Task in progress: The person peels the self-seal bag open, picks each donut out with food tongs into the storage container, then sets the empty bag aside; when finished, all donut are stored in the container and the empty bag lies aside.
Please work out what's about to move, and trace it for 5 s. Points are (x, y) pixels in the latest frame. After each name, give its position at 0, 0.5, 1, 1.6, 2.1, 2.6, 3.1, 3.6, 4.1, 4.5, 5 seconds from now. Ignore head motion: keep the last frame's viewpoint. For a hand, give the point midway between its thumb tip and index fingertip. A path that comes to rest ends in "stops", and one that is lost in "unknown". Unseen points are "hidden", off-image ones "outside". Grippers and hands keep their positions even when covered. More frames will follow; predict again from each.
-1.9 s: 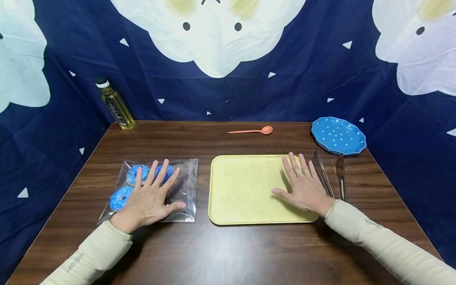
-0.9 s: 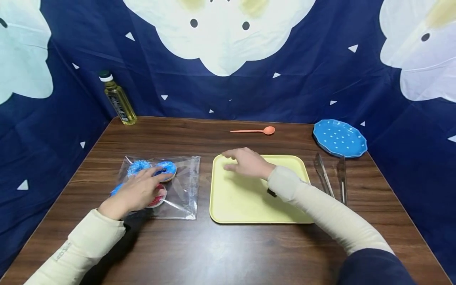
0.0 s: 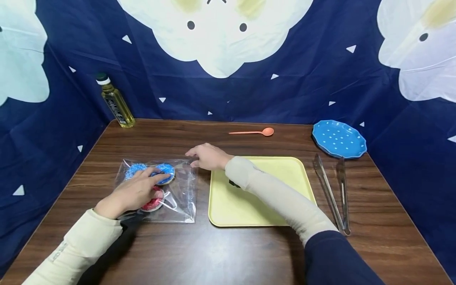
right hand: (181, 161) (185, 164) (183, 161) (185, 161) (190, 161) (196, 163) (184, 169) (188, 173) (191, 176) (182, 186) (194, 185)

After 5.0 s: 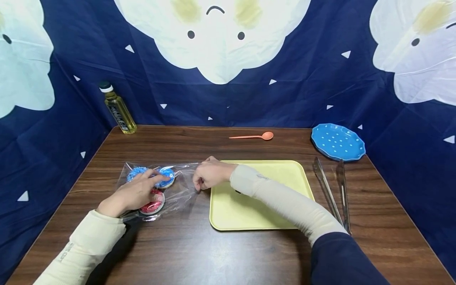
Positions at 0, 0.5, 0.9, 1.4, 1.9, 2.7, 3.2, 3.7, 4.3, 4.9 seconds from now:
right hand: (195, 189) (182, 199) (186, 199) (194, 199) (186, 210) (189, 214) (196, 216) (203, 228) (253, 207) (307, 190)

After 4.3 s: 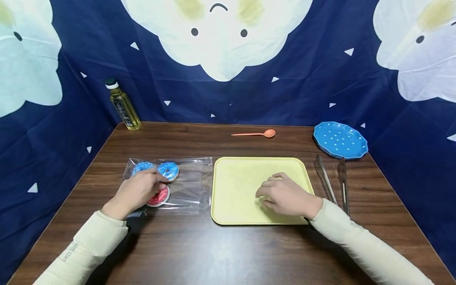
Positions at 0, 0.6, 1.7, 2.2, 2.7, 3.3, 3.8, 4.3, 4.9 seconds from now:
metal food tongs: (337, 190) (336, 190) (337, 191) (335, 190) (319, 158) (281, 161) (255, 166) (233, 171) (216, 174)
left hand: (158, 185) (157, 184) (150, 180) (151, 183) (152, 181) stops
right hand: (254, 202) (308, 187) (334, 200) (333, 204) (322, 173) (291, 169) (267, 172) (245, 175) (226, 176)

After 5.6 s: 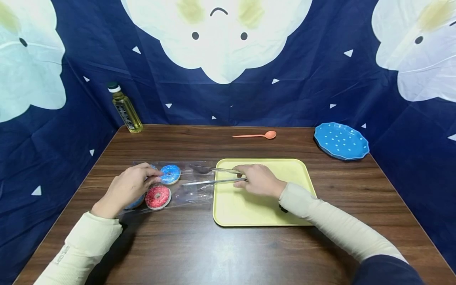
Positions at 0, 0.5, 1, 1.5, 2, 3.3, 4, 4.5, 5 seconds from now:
metal food tongs: (214, 176) (201, 174) (203, 172) (203, 171) (218, 172) (241, 171) (265, 173) (276, 174) (271, 171)
blue frosted donut: (170, 174) (170, 174) (170, 173) (173, 173) (189, 175) (214, 171) (239, 170) (251, 170) (246, 167)
right hand: (226, 179) (213, 175) (215, 172) (215, 172) (231, 175) (252, 176) (277, 180) (289, 181) (282, 177)

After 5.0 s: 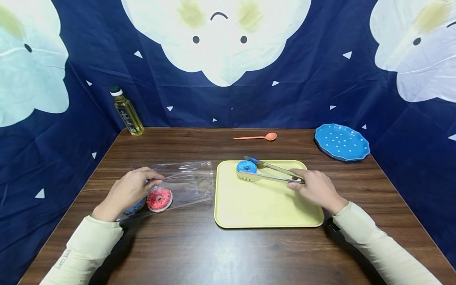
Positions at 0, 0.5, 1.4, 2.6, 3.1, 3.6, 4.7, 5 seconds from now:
metal food tongs: (271, 173) (271, 171) (247, 169) (216, 184) (203, 190) (196, 189) (199, 188) (199, 186)
red frosted donut: (160, 199) (160, 199) (160, 199) (160, 199) (160, 199) (160, 199) (170, 194) (172, 194)
right hand: (283, 178) (283, 177) (261, 174) (228, 186) (221, 193) (208, 188) stops

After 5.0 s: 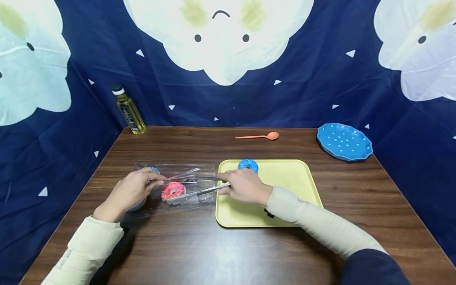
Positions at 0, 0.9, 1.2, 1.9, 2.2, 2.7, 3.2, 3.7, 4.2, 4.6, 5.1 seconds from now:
metal food tongs: (200, 185) (237, 177) (248, 174) (276, 173) (285, 174) (297, 175) (303, 177) (304, 177) (305, 174) (303, 169) (285, 165)
red frosted donut: (173, 192) (209, 177) (221, 172) (248, 166) (257, 166) (271, 166) (277, 167) stops
right hand: (211, 187) (250, 180) (262, 180) (292, 183) (301, 184) (312, 186) (316, 188) (318, 189) (320, 184) (315, 179) (298, 173)

